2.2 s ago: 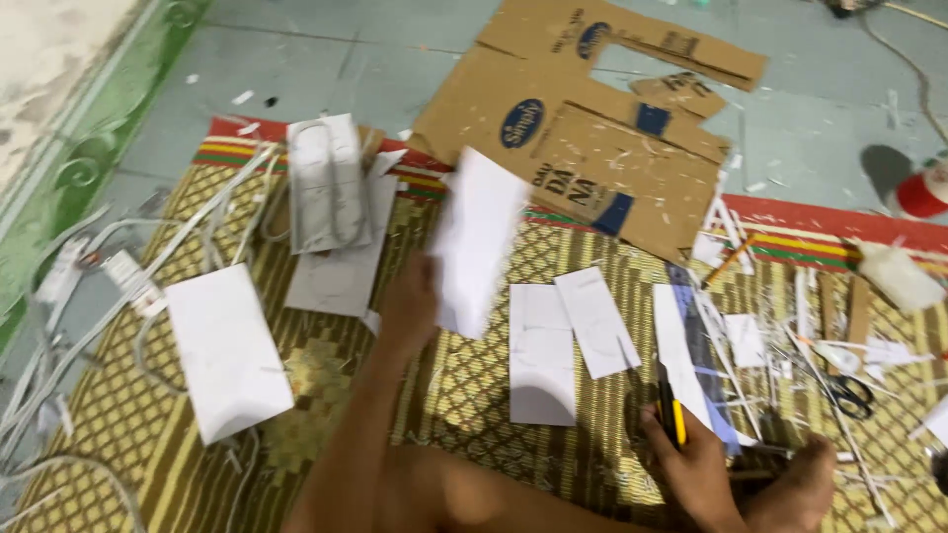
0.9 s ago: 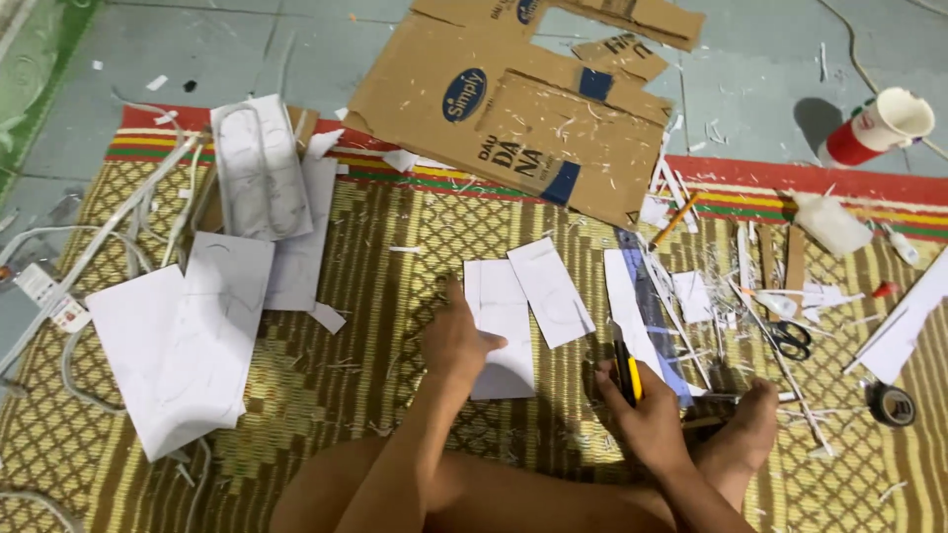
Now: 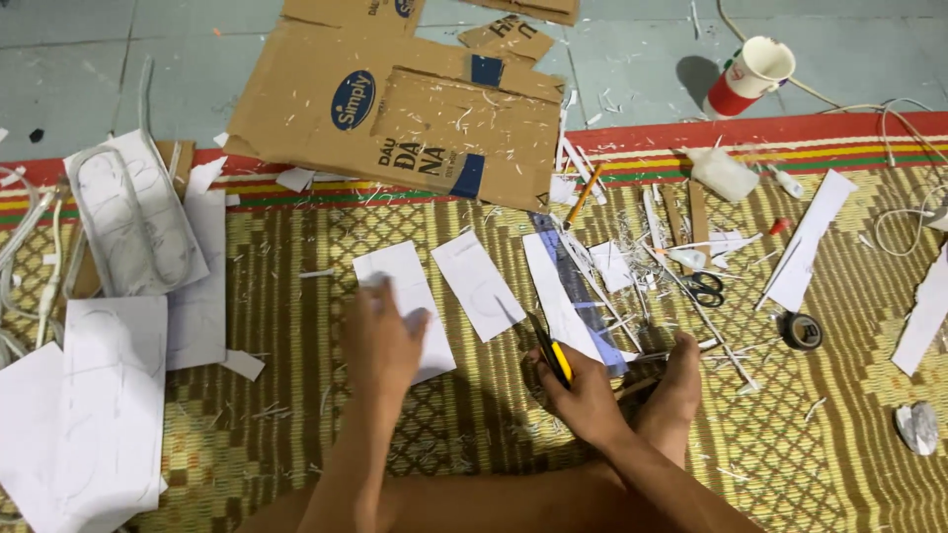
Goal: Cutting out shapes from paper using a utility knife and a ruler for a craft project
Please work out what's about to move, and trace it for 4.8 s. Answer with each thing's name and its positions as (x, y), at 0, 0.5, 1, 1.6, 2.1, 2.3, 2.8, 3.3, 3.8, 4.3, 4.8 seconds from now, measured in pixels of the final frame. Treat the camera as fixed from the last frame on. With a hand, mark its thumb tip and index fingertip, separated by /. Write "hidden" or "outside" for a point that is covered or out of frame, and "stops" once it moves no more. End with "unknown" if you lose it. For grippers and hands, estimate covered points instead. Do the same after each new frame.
yellow and black utility knife: (552, 355) (555, 350) (553, 348) (540, 350) (538, 354) (525, 374) (535, 373) (516, 385) (528, 372) (539, 366) (539, 363)
larger white paper rectangle: (403, 311) (396, 299) (407, 303) (438, 336) (392, 301) (380, 289) (392, 274) (404, 266) (411, 289) (416, 325) (412, 319)
smaller white paper rectangle: (478, 284) (470, 286) (469, 294) (493, 322) (493, 294) (495, 295) (494, 342) (478, 349) (491, 343) (510, 344) (513, 342)
left hand: (428, 311)/(390, 280) (481, 339)/(465, 294) (469, 347)/(457, 302) (442, 378)/(424, 308) (412, 323)/(366, 287) (406, 305)/(347, 281) (404, 305)/(378, 268) (424, 300)/(393, 268) (443, 324)/(405, 286) (430, 364)/(413, 318) (458, 331)/(426, 288)
right hand: (542, 371)/(531, 362) (546, 368)/(535, 358) (540, 364)/(531, 354) (516, 377)/(531, 369) (521, 377)/(519, 350) (511, 389)/(498, 340) (513, 391)/(513, 358) (519, 399)/(500, 363) (519, 388)/(512, 353) (522, 389)/(522, 348) (524, 387)/(524, 332)

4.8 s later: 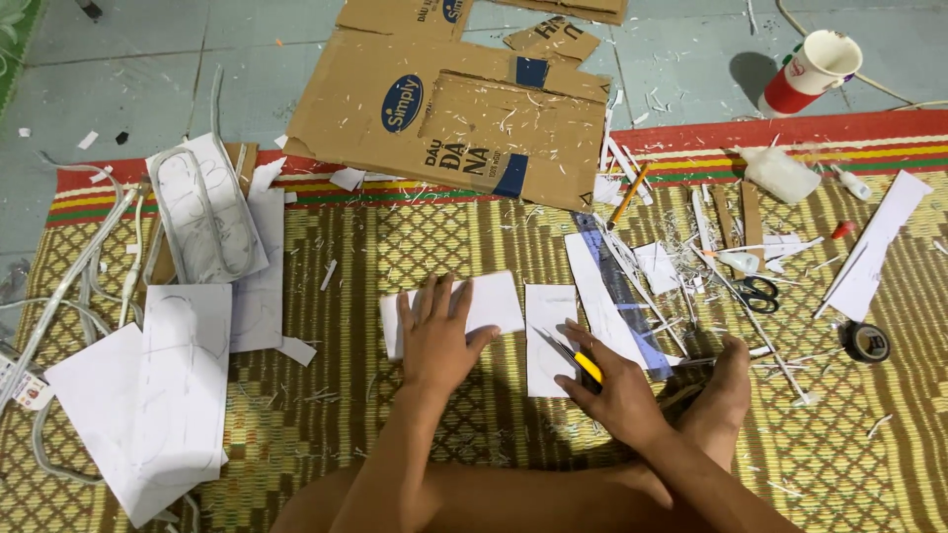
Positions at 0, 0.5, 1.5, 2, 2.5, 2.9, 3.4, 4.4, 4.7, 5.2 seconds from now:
yellow and black utility knife: (579, 363) (574, 369) (571, 358) (572, 355) (585, 343) (608, 318) (607, 334) (687, 263) stops
larger white paper rectangle: (452, 314) (472, 337) (485, 343) (485, 346) (490, 343) (491, 344) (486, 337) (491, 324) (479, 316) (472, 312)
smaller white paper rectangle: (552, 341) (541, 345) (543, 336) (547, 332) (547, 330) (550, 333) (556, 352) (545, 368) (527, 357) (528, 371)
small white paper square: (658, 268) (658, 268) (658, 268) (658, 268) (658, 268) (658, 268) (658, 268) (667, 264) (667, 266) (622, 265)
left hand: (497, 328)/(467, 284) (481, 298)/(428, 276) (486, 317)/(443, 289) (484, 322)/(450, 294) (480, 324)/(445, 290) (474, 330)/(448, 299) (471, 324)/(450, 293) (547, 370)/(518, 296) (531, 359)/(509, 298) (561, 318)/(544, 271)
right hand: (563, 386)/(564, 331) (558, 391)/(556, 331) (551, 378)/(571, 307) (558, 377)/(574, 312) (550, 374)/(587, 300) (562, 334)/(584, 315) (582, 349)/(585, 335) (657, 283)/(682, 282) (661, 294)/(685, 278) (622, 286)/(653, 287)

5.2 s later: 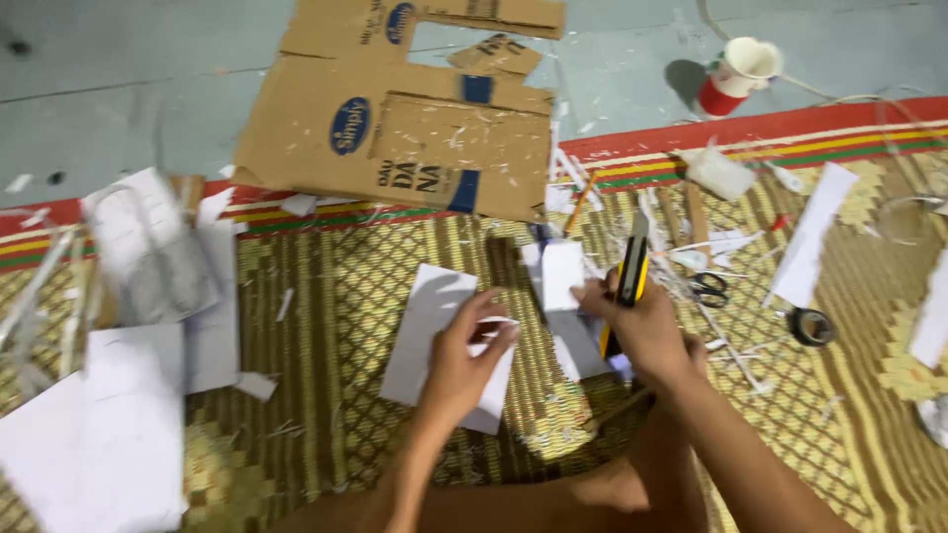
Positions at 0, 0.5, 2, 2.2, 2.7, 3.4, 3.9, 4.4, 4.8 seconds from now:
yellow and black utility knife: (633, 271) (570, 301) (538, 329) (535, 329) (533, 329) (533, 329) (556, 326) (545, 349) (567, 321)
larger white paper rectangle: (430, 335) (430, 335) (421, 326) (419, 327) (419, 331) (408, 337) (406, 315) (399, 304) (399, 304)
smaller white paper rectangle: (490, 385) (490, 385) (436, 390) (437, 391) (436, 394) (435, 394) (429, 369) (401, 375) (401, 375)
small white paper square: (563, 277) (503, 316) (492, 353) (492, 354) (494, 356) (489, 357) (497, 351) stops
left hand: (514, 333)/(494, 287) (486, 323)/(495, 319) (431, 412)/(444, 330) (432, 410)/(444, 329) (434, 414)/(441, 319) (436, 401)/(438, 333) (424, 377)/(430, 327) (496, 348)/(493, 319) (494, 328)/(485, 313)
right hand: (572, 295)/(602, 293) (530, 332)/(553, 324) (507, 362)/(535, 351) (507, 361)/(531, 347) (508, 360)/(528, 348) (501, 357)/(527, 348) (511, 354)/(539, 351) (502, 360)/(530, 362) (527, 337)/(551, 344)

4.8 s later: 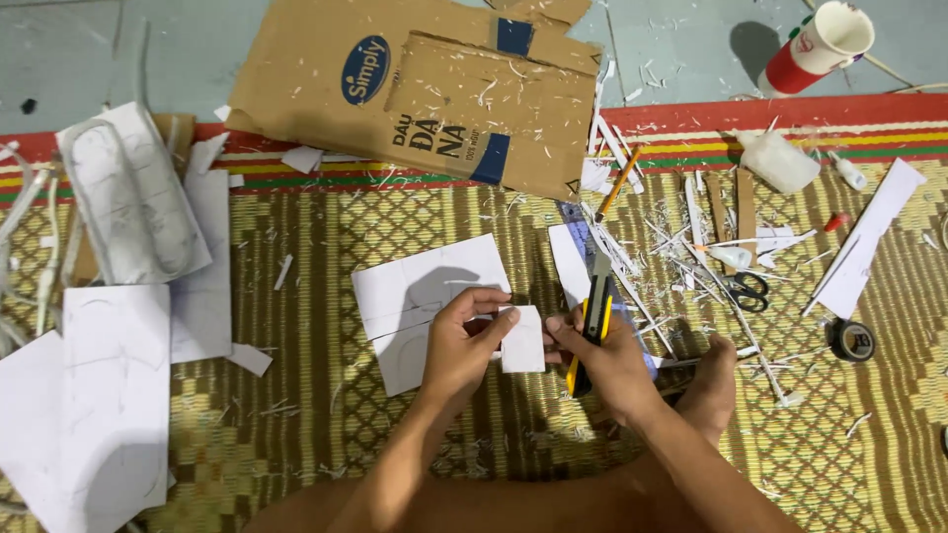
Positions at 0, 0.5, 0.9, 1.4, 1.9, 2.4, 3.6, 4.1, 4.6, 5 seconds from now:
yellow and black utility knife: (595, 311) (599, 293) (638, 305) (648, 299) (620, 315) (602, 336) (594, 317) (585, 319) stops
translucent blue ruler: (610, 287) (610, 287) (599, 275) (598, 280) (559, 282) (557, 316) (533, 316) stops
small white paper square: (521, 339) (526, 331) (469, 311) (440, 319) (506, 327) (533, 321) hidden hidden hidden hidden
long white paper strip with curved edge: (572, 277) (572, 277) (572, 277) (572, 277) (572, 277) (572, 277) (564, 316) stops
left hand: (515, 312)/(505, 295) (517, 308)/(521, 299) (453, 290)/(452, 286) (424, 298)/(421, 296) (492, 312)/(486, 308) (530, 309)/(519, 293) (542, 333)/(528, 294) stops
right hand: (550, 324)/(575, 334) (548, 318)/(582, 318) (606, 322)/(637, 319) (603, 321)/(637, 317) (579, 343)/(598, 338) (557, 360)/(586, 359) (552, 340)/(575, 335) (553, 350)/(565, 334) (553, 352)/(578, 343) (553, 352)/(577, 344)

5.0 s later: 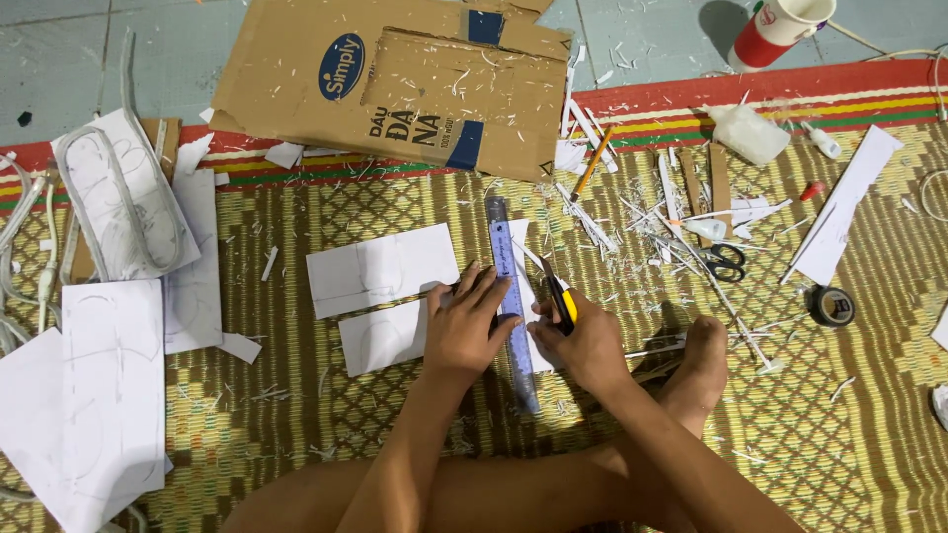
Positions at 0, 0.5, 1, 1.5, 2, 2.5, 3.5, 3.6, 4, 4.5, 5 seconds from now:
yellow and black utility knife: (561, 302) (550, 287) (546, 282) (547, 277) (548, 276) (578, 276) (553, 274) (559, 270) (543, 277) (537, 274) (541, 281)
translucent blue ruler: (511, 302) (505, 291) (499, 284) (499, 279) (499, 278) (501, 276) (491, 272) (498, 278) stops
left hand: (521, 319)/(508, 282) (516, 306)/(503, 268) (512, 301)/(497, 264) (510, 294)/(495, 259) (511, 294)/(495, 260) (513, 293)/(497, 259) (491, 284)/(488, 255) (501, 292)/(496, 261) (507, 301)/(496, 268) (499, 295)/(492, 265) (500, 294)/(491, 262)
right hand: (532, 335)/(555, 326) (526, 320)/(546, 309) (521, 318)/(541, 306) (522, 309)/(538, 298) (520, 309)/(538, 297) (547, 301)/(567, 298) (536, 291)/(540, 296) (537, 288)/(541, 288) (525, 307)/(523, 291) (517, 307)/(521, 287) (522, 322)/(525, 289)

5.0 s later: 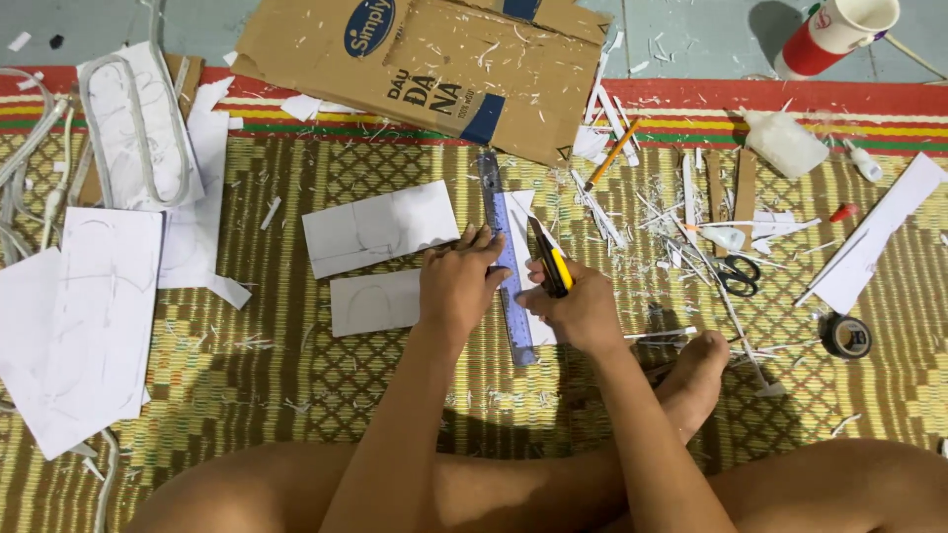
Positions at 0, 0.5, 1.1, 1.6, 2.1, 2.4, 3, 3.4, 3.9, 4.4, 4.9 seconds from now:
yellow and black utility knife: (551, 266) (553, 265) (550, 262) (533, 257) (527, 258) (526, 254) (518, 255) (520, 267) (528, 282) (535, 300) (535, 310)
long white paper strip with curved edge: (527, 266) (529, 267) (522, 223) stops
left hand: (507, 275)/(502, 241) (507, 275)/(504, 242) (510, 277)/(508, 243) (505, 276)/(510, 245) (505, 275)/(510, 243) (502, 274)/(511, 243) (485, 273)/(509, 243) (490, 272)/(508, 246) (507, 273)/(511, 245) stops
right hand: (526, 305)/(534, 273) (526, 305)/(533, 274) (544, 277)/(547, 266) (533, 278)/(537, 256) (531, 292)/(537, 247) (531, 285)/(536, 242) (525, 285)/(537, 253) (531, 296)/(535, 263) (536, 315)/(538, 286) (544, 335)/(543, 300) (539, 335)/(541, 303)

